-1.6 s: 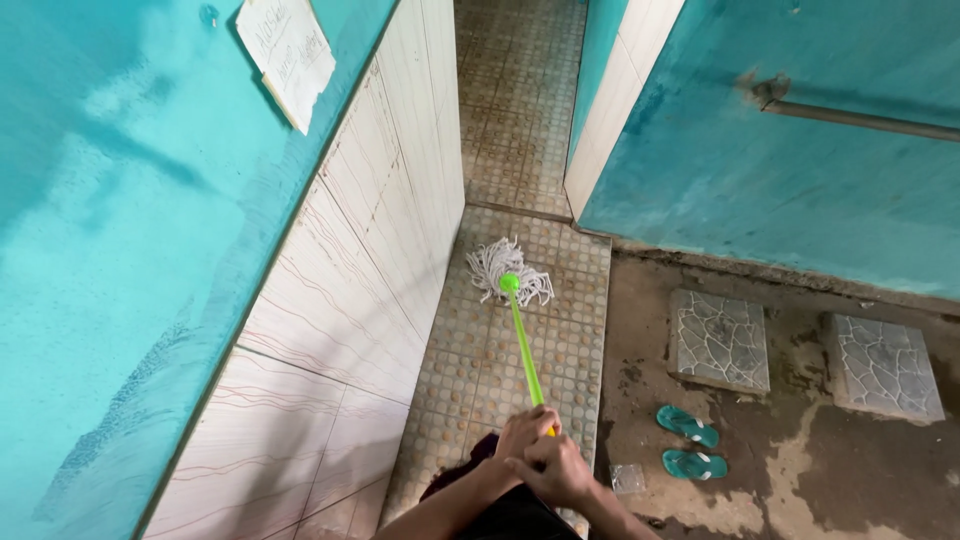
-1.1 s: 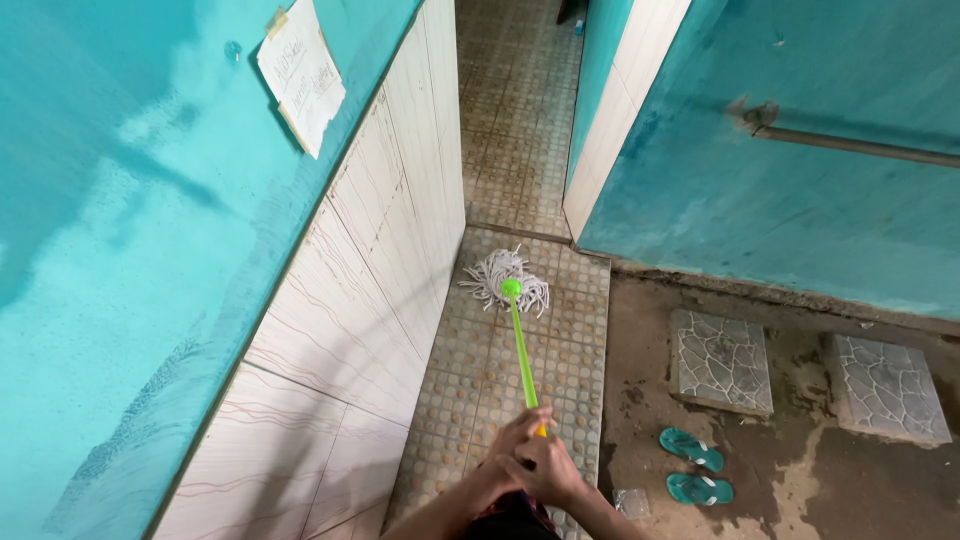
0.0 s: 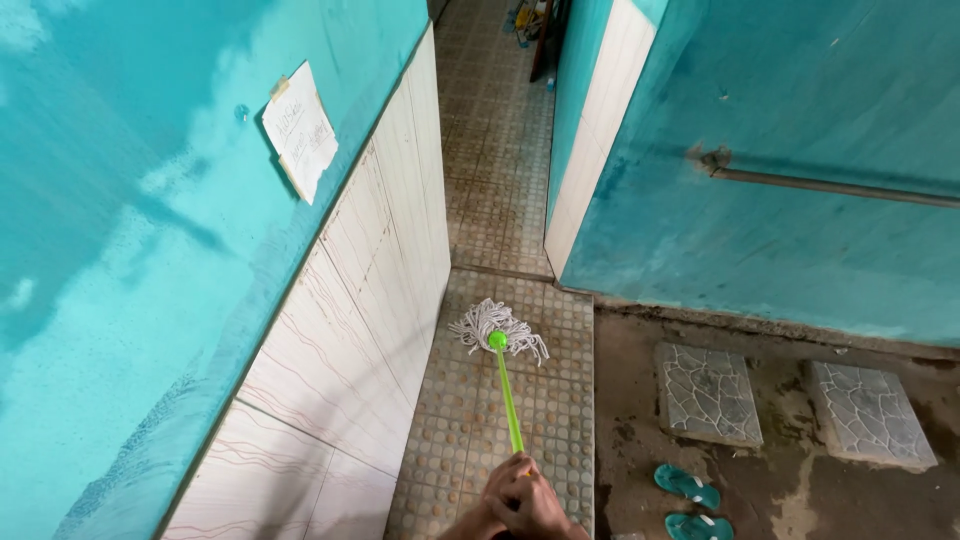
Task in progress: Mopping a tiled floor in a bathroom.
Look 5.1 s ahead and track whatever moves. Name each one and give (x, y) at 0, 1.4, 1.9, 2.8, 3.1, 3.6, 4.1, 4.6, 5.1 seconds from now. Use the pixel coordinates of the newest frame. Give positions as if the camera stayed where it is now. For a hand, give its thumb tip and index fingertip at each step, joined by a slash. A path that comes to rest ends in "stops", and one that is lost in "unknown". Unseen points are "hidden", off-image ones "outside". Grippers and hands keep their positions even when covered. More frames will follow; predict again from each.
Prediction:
string mop with green handle: (507, 390) (517, 385) (504, 370) (498, 404) (503, 363) (511, 354) (513, 375) (520, 380) (518, 386)
left hand: (533, 483)/(531, 478) (544, 476)/(539, 478) (542, 473)/(536, 460) (533, 508)/(528, 500) (536, 458)/(532, 449) (542, 436)/(537, 430) (545, 453)/(538, 437) (536, 492)/(534, 476) (541, 491)/(543, 473)
right hand: (491, 500)/(503, 499) (508, 501)/(527, 504) (499, 483)/(517, 490) (489, 526)/(504, 530) (495, 469)/(512, 478) (502, 448)/(519, 456) (502, 460)/(520, 460) (501, 453)/(507, 457) (506, 497)/(522, 505)

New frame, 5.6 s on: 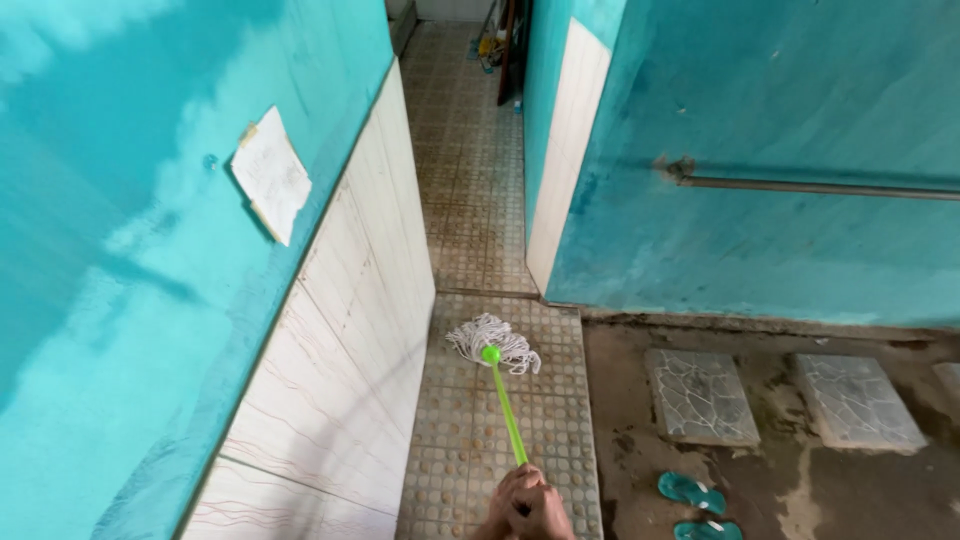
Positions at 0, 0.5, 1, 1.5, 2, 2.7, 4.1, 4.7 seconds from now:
string mop with green handle: (504, 401) (513, 406) (513, 387) (514, 388) (514, 394) (530, 413) (525, 400) (522, 401)
left hand: (541, 485)/(537, 477) (546, 476)/(545, 467) (548, 475)/(545, 470) (550, 473)/(544, 469) (545, 473)/(543, 484) (561, 485)/(570, 492) (561, 531)/(542, 485) (557, 492)/(556, 467)
right hand: (507, 502)/(525, 509) (508, 503)/(517, 508) (513, 476)/(527, 485) (509, 468)/(519, 474) (508, 493)/(518, 498) (525, 504)/(532, 509) (532, 488)/(553, 504) (523, 475)/(539, 486)

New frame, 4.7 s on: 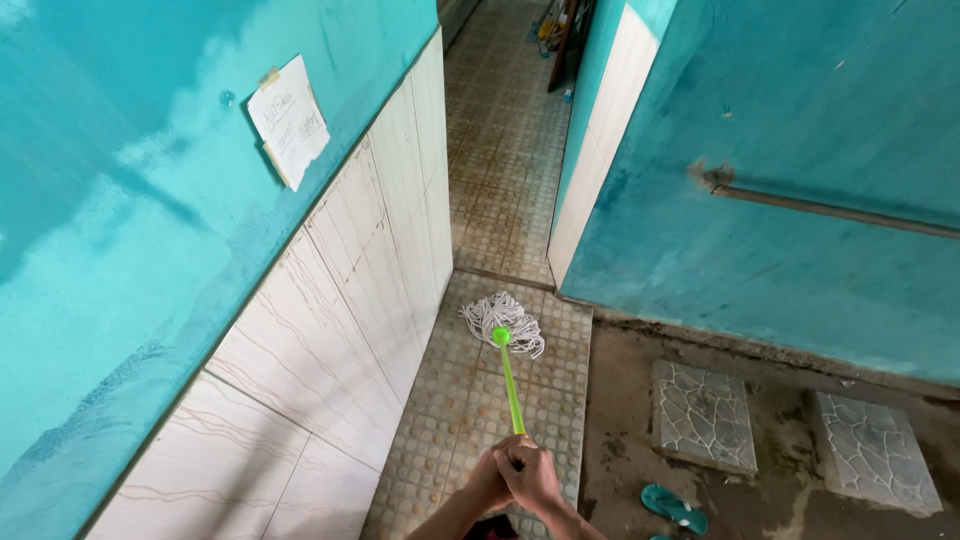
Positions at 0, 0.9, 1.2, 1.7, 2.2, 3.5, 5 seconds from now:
string mop with green handle: (510, 380) (480, 355) (475, 356) (469, 371) (473, 375) (475, 361) (474, 351)
left hand: (532, 473)/(535, 450) (490, 449)/(498, 430) (487, 449)/(493, 424) (480, 474)/(487, 444) (484, 467)/(490, 436) (488, 458)/(492, 427) (477, 444)/(483, 414)
right hand: (499, 450)/(513, 463) (465, 426)/(476, 438) (455, 425)/(470, 437) (444, 448)/(457, 461) (450, 441)/(461, 451) (457, 440)/(470, 452) (446, 420)/(456, 429)

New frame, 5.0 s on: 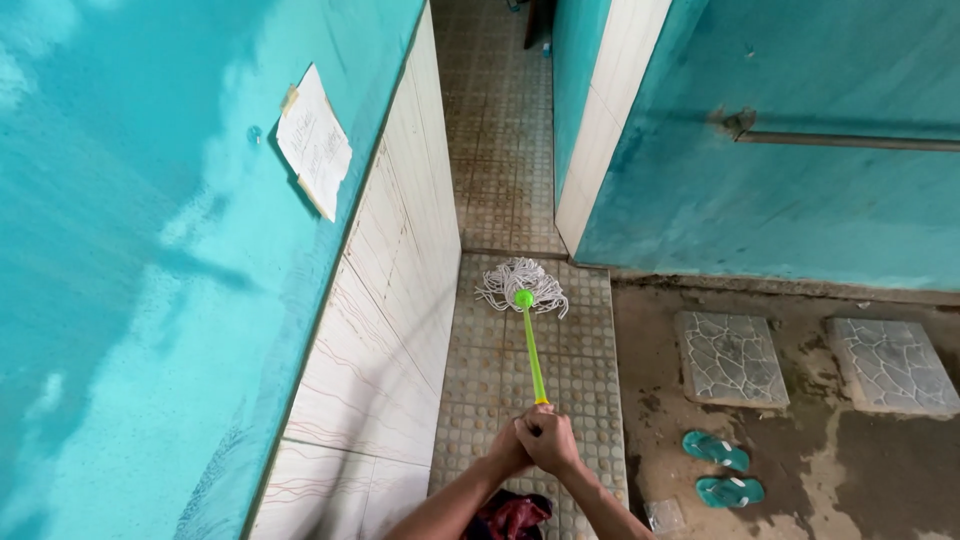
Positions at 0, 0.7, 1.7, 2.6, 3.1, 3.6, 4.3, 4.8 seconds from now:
string mop with green handle: (533, 345) (535, 363) (532, 396) (557, 377) (571, 377) (568, 374) (561, 389) (555, 379)
left hand: (551, 441)/(551, 409) (570, 470)/(570, 439) (569, 469)/(564, 460) (592, 478)/(587, 464) (610, 473)/(606, 452) (597, 472)/(598, 445) (580, 476)/(582, 468) (593, 492)/(588, 482)
right hand: (520, 423)/(530, 431) (535, 451)/(550, 460) (532, 461)/(551, 476) (550, 484)/(569, 494) (567, 478)/(586, 487) (561, 484)/(573, 487) (562, 497)/(568, 498) (557, 492)/(577, 500)

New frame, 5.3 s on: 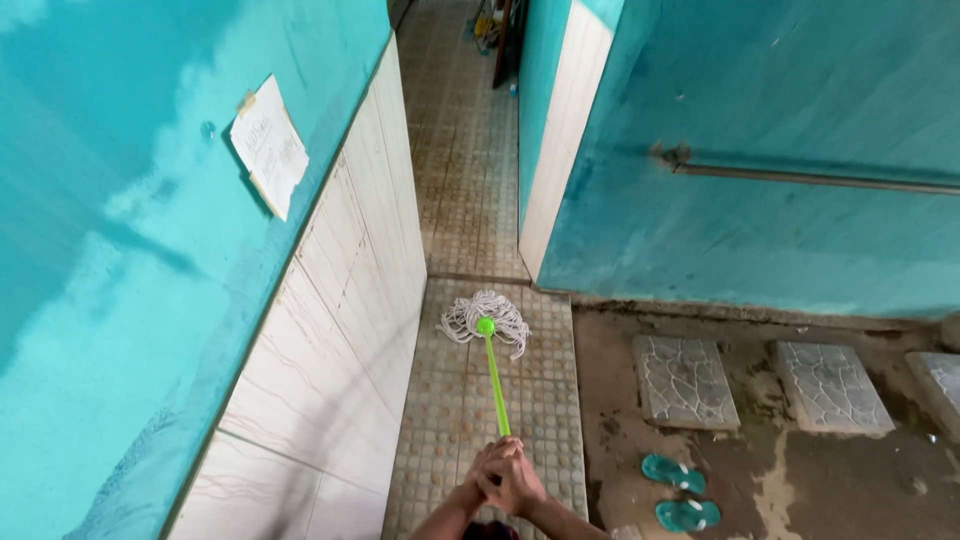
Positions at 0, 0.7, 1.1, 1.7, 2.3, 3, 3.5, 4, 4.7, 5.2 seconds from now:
string mop with green handle: (494, 374) (497, 377) (498, 381) (505, 398) (500, 398) (500, 374) (498, 395) (496, 386) (504, 394) (504, 416)
left hand: (510, 490)/(514, 458) (518, 471)/(520, 448) (534, 462)/(531, 454) (523, 478)/(524, 467) (539, 482)/(536, 473) (531, 457)/(528, 446) (532, 479)/(529, 467) (546, 475)/(530, 466) (555, 491)/(535, 478) (555, 505)/(539, 493)
right hand: (477, 478)/(486, 478) (481, 484)/(493, 489) (501, 466)/(512, 474) outside (505, 489)/(518, 498) (490, 479)/(502, 483) (487, 505)/(504, 507) (491, 501)/(513, 507) (497, 505)/(517, 509) (502, 528)/(523, 536)

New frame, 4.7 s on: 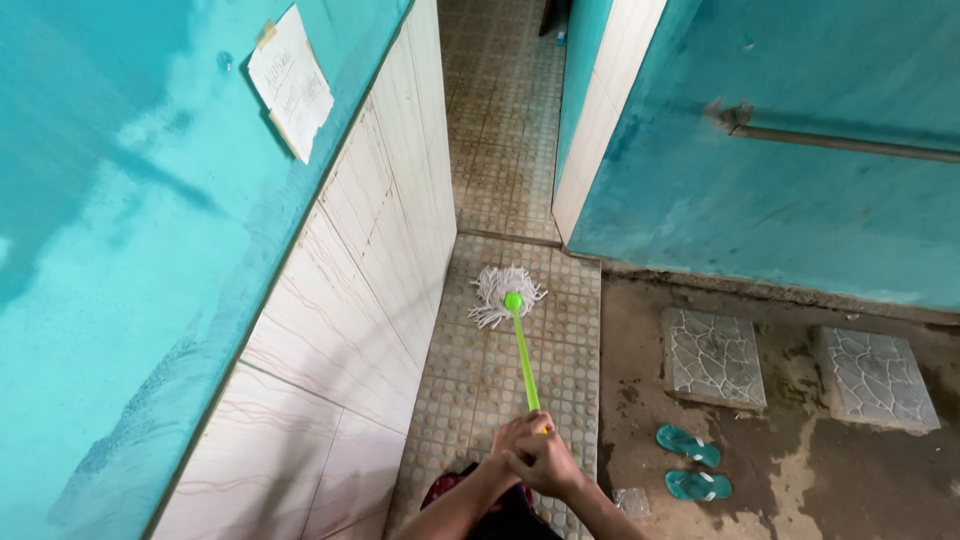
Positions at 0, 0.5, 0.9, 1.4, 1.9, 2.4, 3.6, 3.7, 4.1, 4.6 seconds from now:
string mop with green handle: (523, 349) (522, 372) (522, 357) (534, 356) (526, 349) (509, 338) (500, 325) (501, 311) (502, 342) (505, 334)
left hand: (566, 450)/(548, 435) (566, 463)/(550, 449) (560, 449)/(558, 430) (571, 447)/(569, 438) (561, 450)/(560, 439) (544, 431)/(543, 417) (544, 408)/(536, 405) (544, 402)/(540, 386) (544, 428)/(540, 427) (545, 430)/(542, 429)
right hand: (507, 457)/(526, 463) (510, 480)/(531, 489) (524, 458)/(542, 467) (535, 445)/(549, 458) (527, 453)/(539, 462) (507, 422)/(518, 433) (507, 398)/(518, 402) (506, 393)/(517, 397) (499, 444)/(512, 444) (503, 430)/(513, 436)

